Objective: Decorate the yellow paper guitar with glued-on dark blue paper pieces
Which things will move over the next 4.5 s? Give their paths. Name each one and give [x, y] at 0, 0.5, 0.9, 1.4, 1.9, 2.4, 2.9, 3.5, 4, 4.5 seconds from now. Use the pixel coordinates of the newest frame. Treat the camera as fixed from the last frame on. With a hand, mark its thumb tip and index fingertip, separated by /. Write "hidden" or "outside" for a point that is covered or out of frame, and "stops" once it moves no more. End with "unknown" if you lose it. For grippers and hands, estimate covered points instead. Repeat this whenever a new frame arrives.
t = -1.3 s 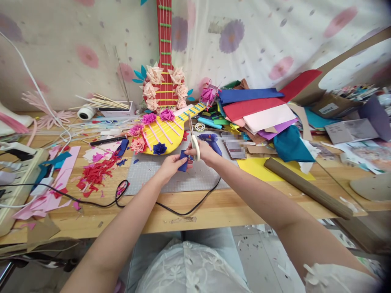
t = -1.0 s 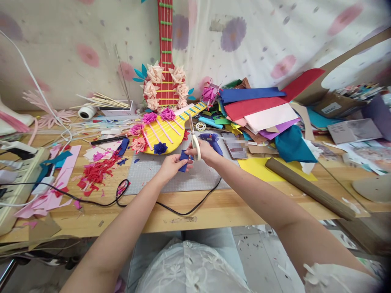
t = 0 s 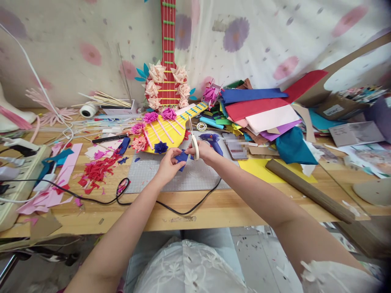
white-handled scissors: [193, 141] [198, 139] [208, 163] [204, 161] [203, 159] [205, 151] [191, 141] [193, 138] stops
right hand: [183, 153]/[189, 148] [188, 149]/[196, 151] [210, 174]/[218, 172] [204, 171]/[211, 169] [203, 168]/[211, 166] [203, 163]/[211, 163] [183, 154]/[188, 150] [188, 151]/[190, 146] [193, 148]/[195, 144] [193, 147]/[197, 142]

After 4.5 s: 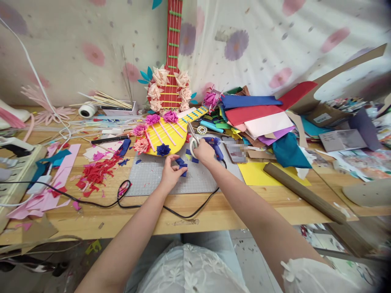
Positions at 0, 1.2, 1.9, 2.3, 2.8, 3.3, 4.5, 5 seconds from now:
white-handled scissors: [194, 139] [197, 141] [199, 140] [203, 146] [211, 160] [210, 158] [193, 143] [200, 142]
dark blue folded paper piece: [182, 165] [187, 157] [189, 155] [186, 153] [190, 153] [189, 154] [180, 162] [162, 168]
left hand: [187, 168]/[178, 158] [192, 158]/[188, 153] [193, 158]/[190, 151] [189, 157]/[187, 148] [193, 159]/[191, 148] [193, 160]/[191, 149] [184, 167]/[184, 155] [165, 168]/[163, 156]
right hand: [195, 150]/[198, 144] [187, 155]/[194, 150] [189, 153]/[196, 148] [198, 154]/[204, 154] [213, 168]/[217, 167] [213, 168]/[217, 165] [183, 158]/[190, 152] [190, 152]/[197, 148]

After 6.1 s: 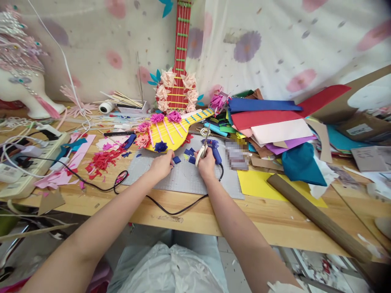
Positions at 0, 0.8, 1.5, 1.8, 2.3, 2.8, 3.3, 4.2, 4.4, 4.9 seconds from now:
white-handled scissors: [204, 146] [202, 148] [176, 143] [163, 143] [143, 151] [137, 152] [137, 152] [139, 155] stops
dark blue folded paper piece: [172, 161] [167, 157] [162, 153] [146, 152] [131, 145] [129, 146] [131, 149] [129, 151] stops
left hand: [171, 166]/[175, 158] [172, 164]/[176, 159] [165, 149]/[162, 151] [149, 148]/[147, 150] [131, 143]/[130, 144] [130, 144]/[128, 144] [131, 144]/[129, 144] [130, 147]/[128, 146] stops
right hand: [195, 153]/[200, 152] [196, 154]/[200, 152] [161, 152]/[172, 150] [147, 148]/[159, 149] [133, 158]/[146, 162] [130, 160]/[143, 167] [130, 158]/[144, 165] [133, 162]/[148, 163] stops

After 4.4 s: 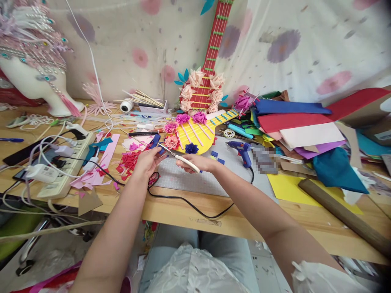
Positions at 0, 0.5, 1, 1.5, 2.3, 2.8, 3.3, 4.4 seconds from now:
white-handled scissors: [177, 156] [177, 156] [175, 157] [184, 152] [194, 142] [193, 145] [187, 154] [188, 158]
dark blue folded paper piece: [162, 151] [161, 152] [159, 154] [174, 154] [178, 147] [173, 146] [175, 143] [174, 150]
left hand: [161, 149]/[161, 147] [162, 149]/[163, 148] [159, 151]/[159, 150] [175, 155]/[169, 152] [180, 148]/[178, 149] [175, 145]/[172, 146] [175, 142]/[173, 142] [174, 148]/[173, 147]
right hand: [174, 164]/[183, 166] [175, 164]/[183, 165] [174, 166]/[183, 166] [174, 150]/[176, 155] [182, 148]/[189, 147] [181, 152]/[189, 153] [183, 160]/[190, 166] [185, 164]/[191, 167]

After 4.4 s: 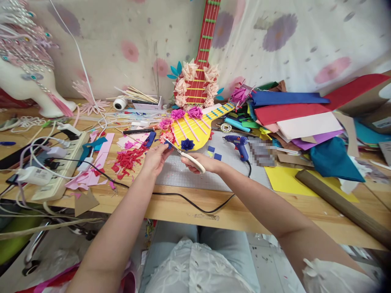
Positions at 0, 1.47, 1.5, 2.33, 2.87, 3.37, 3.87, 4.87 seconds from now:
white-handled scissors: [183, 154] [186, 150] [186, 149] [215, 144] [225, 139] [227, 148] [230, 147] [232, 147]
dark blue folded paper piece: [169, 146] [168, 154] [169, 154] [203, 157] [203, 133] stops
left hand: [169, 145]/[168, 144] [168, 152]/[166, 150] [169, 152]/[167, 151] [207, 155]/[201, 154] [203, 134]/[199, 127] [199, 132]/[196, 124] [200, 130]/[200, 129] [195, 163]/[192, 160]
right hand: [180, 161]/[187, 163] [185, 157]/[194, 160] [185, 156]/[194, 159] [204, 159]/[211, 153] [215, 148]/[222, 147] [221, 154]/[224, 152] [222, 153]/[227, 154] [224, 153]/[229, 153]

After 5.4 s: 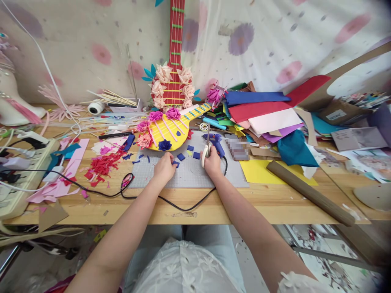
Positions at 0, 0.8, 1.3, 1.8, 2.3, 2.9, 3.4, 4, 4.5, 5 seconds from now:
white-handled scissors: [207, 146] [205, 146] [197, 152] [197, 154] [194, 155] [203, 144] [197, 146] [195, 150] stops
small dark blue paper square: [176, 164] [177, 164] [184, 160] [185, 161] [186, 160] [190, 157] stops
left hand: [175, 164]/[174, 159] [175, 164]/[175, 161] [185, 162]/[184, 159] [187, 164]/[187, 160] [187, 164]/[186, 159] [188, 157]/[181, 153] [186, 159]/[185, 152] [186, 162]/[190, 156] stops
right hand: [202, 152]/[205, 152] [200, 153]/[204, 152] [190, 163]/[192, 156] [195, 164]/[194, 157] [192, 163]/[192, 157] [193, 158]/[196, 154] [193, 160]/[194, 154] stops

